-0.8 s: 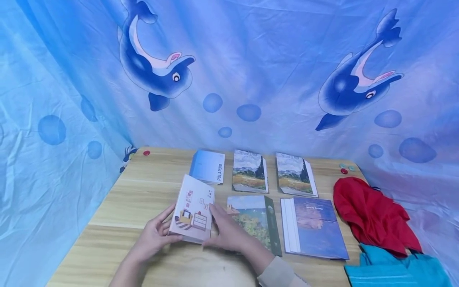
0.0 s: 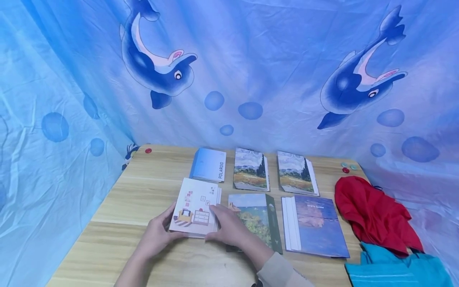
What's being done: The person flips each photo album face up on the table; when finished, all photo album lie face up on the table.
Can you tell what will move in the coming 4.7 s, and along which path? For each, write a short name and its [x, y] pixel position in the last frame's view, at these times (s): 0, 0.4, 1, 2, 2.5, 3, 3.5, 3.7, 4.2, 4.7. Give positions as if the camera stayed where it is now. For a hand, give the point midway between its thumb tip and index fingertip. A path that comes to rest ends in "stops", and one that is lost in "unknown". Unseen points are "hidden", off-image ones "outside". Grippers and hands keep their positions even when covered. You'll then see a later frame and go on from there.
left hand: [177, 219] [177, 220] [176, 220] [175, 221] [181, 209] [211, 207] [233, 214] [246, 224] [260, 240] [259, 241]
right hand: [201, 223] [203, 226] [215, 217] [206, 235] [224, 216] [251, 209] [269, 215] [271, 220] [269, 233] [267, 237]

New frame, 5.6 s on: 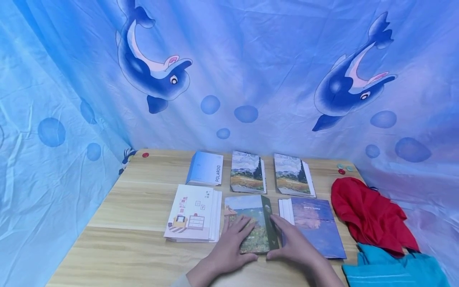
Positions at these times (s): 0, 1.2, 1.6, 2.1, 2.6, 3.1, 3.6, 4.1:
green photo album with coastal painting cover: [250, 224] [256, 220] [260, 218] [265, 215] [266, 215] [266, 215] [255, 214] [255, 215]
left hand: [254, 242] [255, 237] [257, 233] [259, 232] [258, 233] [257, 231] [247, 228] [246, 226]
right hand: [265, 237] [268, 227] [271, 223] [272, 221] [269, 226] [264, 226] [256, 230] [257, 231]

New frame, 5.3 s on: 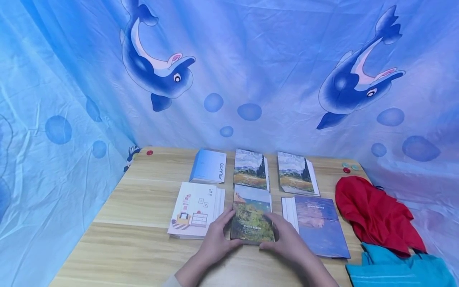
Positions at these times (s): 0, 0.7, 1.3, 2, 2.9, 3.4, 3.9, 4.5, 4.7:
purple photo album with sunset cover: [316, 227] [316, 227] [316, 227] [314, 226] [314, 226] [315, 224] [315, 220] [316, 216] [316, 215]
left hand: [235, 229] [237, 227] [257, 227] [290, 235] [316, 253] [313, 251] [312, 247] stops
right hand: [257, 231] [261, 231] [289, 230] [315, 233] [326, 239] [332, 234] [327, 230] [340, 219] [340, 219]

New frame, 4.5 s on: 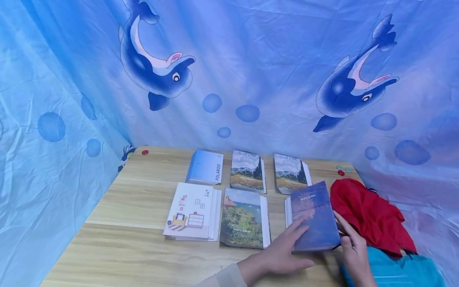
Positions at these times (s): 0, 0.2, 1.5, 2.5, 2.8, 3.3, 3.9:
purple photo album with sunset cover: [313, 218] [312, 217] [310, 216] [302, 215] [293, 213] [298, 218] [299, 220]
left hand: [309, 246] [310, 245] [306, 234] [298, 228] [287, 221] [287, 226] [290, 231]
right hand: [336, 221] [336, 221] [318, 218] [306, 214] [300, 217] [302, 223] [305, 225]

